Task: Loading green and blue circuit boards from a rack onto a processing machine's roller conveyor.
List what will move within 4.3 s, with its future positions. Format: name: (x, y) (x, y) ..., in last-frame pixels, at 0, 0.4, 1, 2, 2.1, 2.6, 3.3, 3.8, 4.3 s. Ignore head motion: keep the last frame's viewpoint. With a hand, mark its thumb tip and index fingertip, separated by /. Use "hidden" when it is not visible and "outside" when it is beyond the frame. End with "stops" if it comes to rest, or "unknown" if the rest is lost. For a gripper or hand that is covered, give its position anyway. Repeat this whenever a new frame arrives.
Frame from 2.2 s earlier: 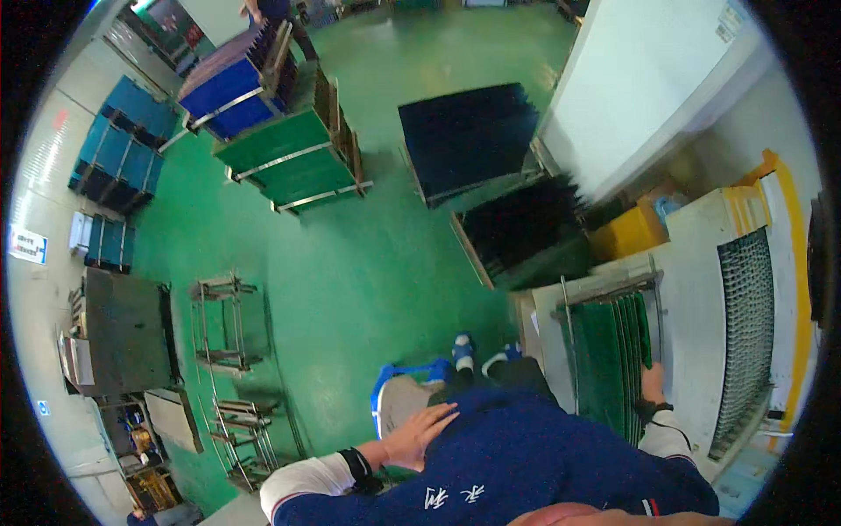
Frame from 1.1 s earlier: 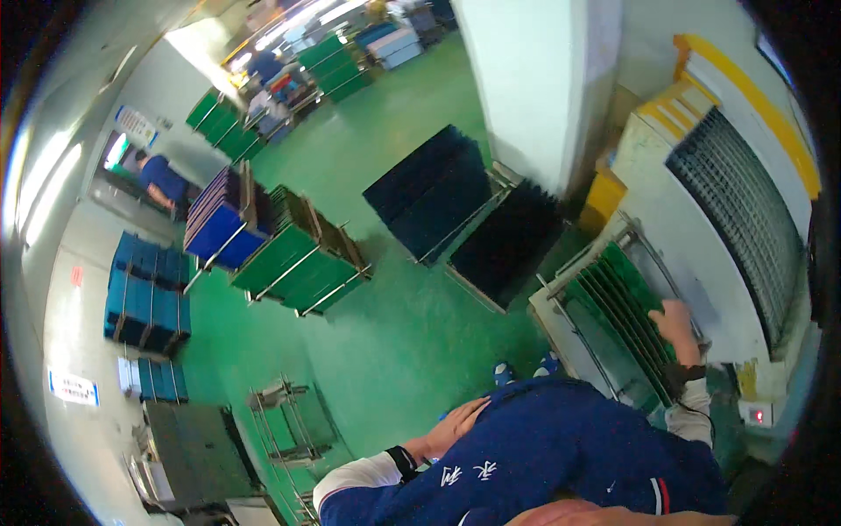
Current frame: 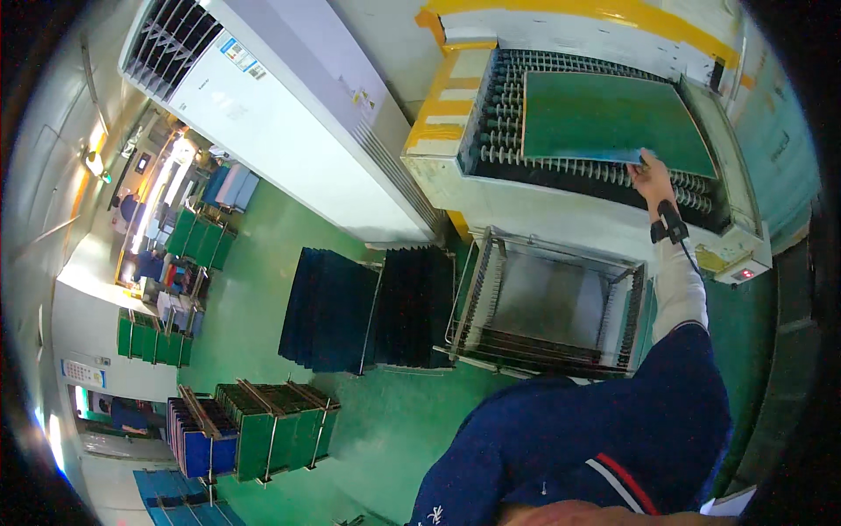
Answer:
green circuit board: (607, 120) (586, 90) stops
green circuit board: (545, 339) (545, 339) (545, 339) (524, 332) (523, 328) (534, 326) (584, 242) (602, 183) (591, 161)
right hand: (644, 148)/(641, 150) (623, 121)/(621, 125) (623, 122)/(616, 124) (553, 333)/(561, 326) (555, 328)/(564, 318) (565, 325)/(575, 317) (673, 256)/(671, 239) (657, 223)/(656, 222) (608, 219)/(599, 231)

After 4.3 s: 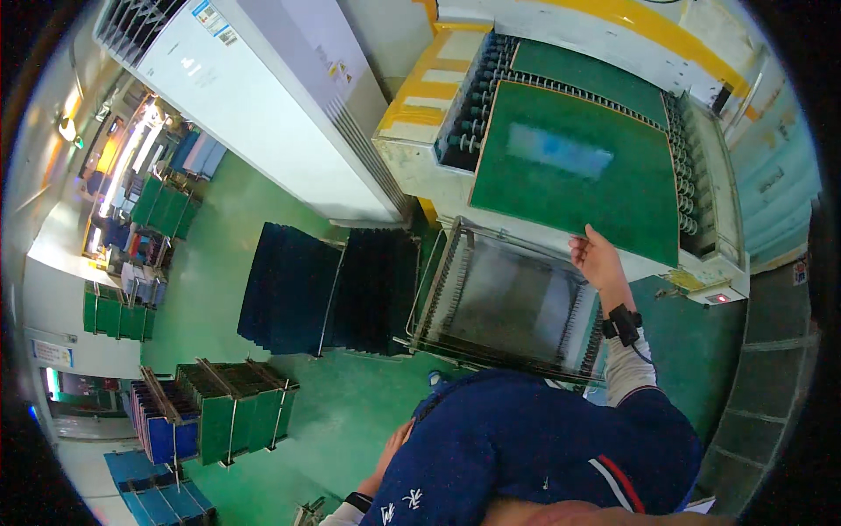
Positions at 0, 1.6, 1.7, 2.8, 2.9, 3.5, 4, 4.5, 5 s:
green circuit board: (581, 167) (544, 155) stops
green circuit board: (499, 352) (499, 352) (499, 352) (485, 326) (484, 326) (491, 318) (501, 306) stops
right hand: (588, 226)/(577, 237) (522, 327)/(521, 324) (519, 333)/(520, 329) (522, 332)/(537, 324) (523, 332)/(539, 324) (531, 326)/(547, 316) (539, 313)/(552, 303) (538, 314)/(555, 300) (542, 307)/(558, 301)

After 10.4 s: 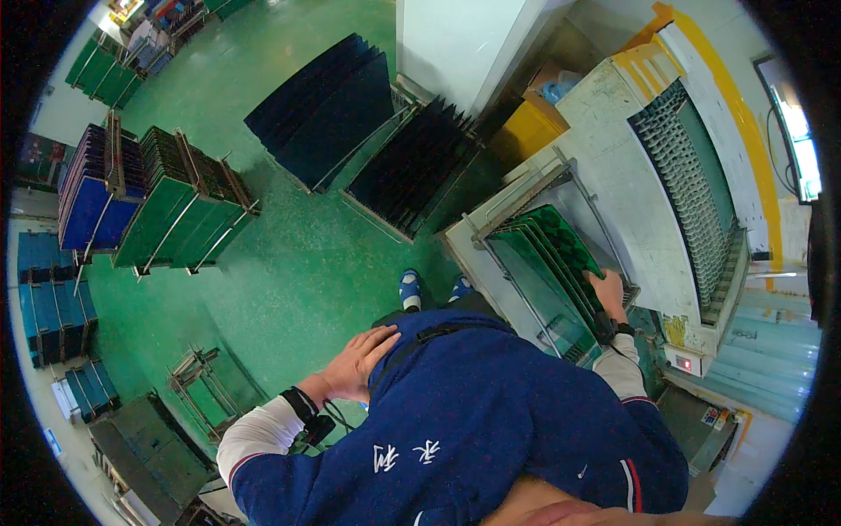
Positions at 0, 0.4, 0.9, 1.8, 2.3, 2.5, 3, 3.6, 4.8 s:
green circuit board: (572, 246) (572, 246) (572, 244) (571, 242) (582, 251) (592, 254) (639, 251) (722, 216) (744, 208)
left hand: (385, 391)/(398, 335) (386, 386)/(398, 335) (386, 384)/(397, 334) (384, 388)/(398, 333) (396, 381)/(418, 327) (405, 375)/(428, 323) (428, 357)/(443, 314) (429, 338)/(432, 308) (451, 345)/(450, 315)
right hand: (587, 272)/(599, 275) (587, 273)/(598, 276) (588, 272)/(599, 276) (588, 273)/(599, 276) (588, 286)/(596, 287) (583, 289)/(590, 292) (598, 296)/(605, 297) (706, 279)/(705, 276) (699, 228)/(689, 228)

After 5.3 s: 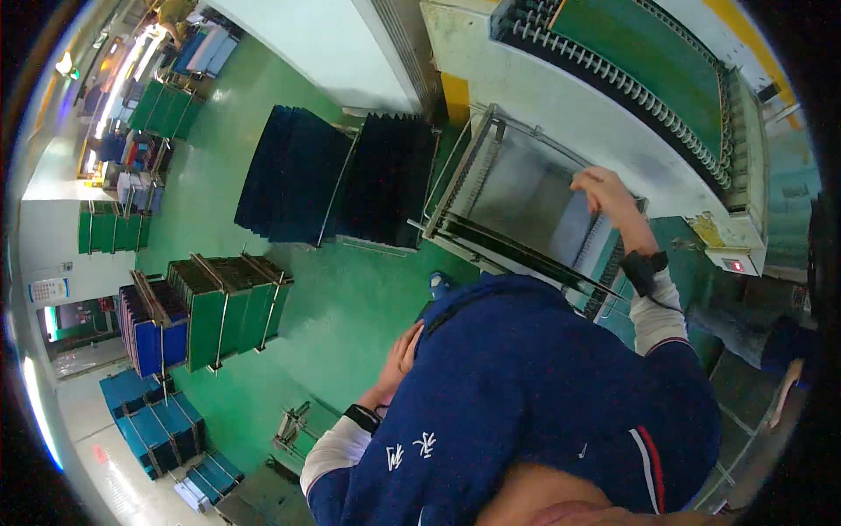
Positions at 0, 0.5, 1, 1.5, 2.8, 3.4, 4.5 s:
left hand: (426, 356)/(421, 326) (412, 365)/(410, 335) (408, 374)/(405, 341) (413, 389)/(405, 348) (407, 372)/(398, 335) (411, 362)/(400, 325) unknown
right hand: (578, 176)/(576, 188) (538, 249)/(543, 245) (541, 245)/(550, 247) (552, 240)/(555, 231) (549, 242)/(551, 230) (547, 236)/(552, 228) (552, 233)/(554, 224)

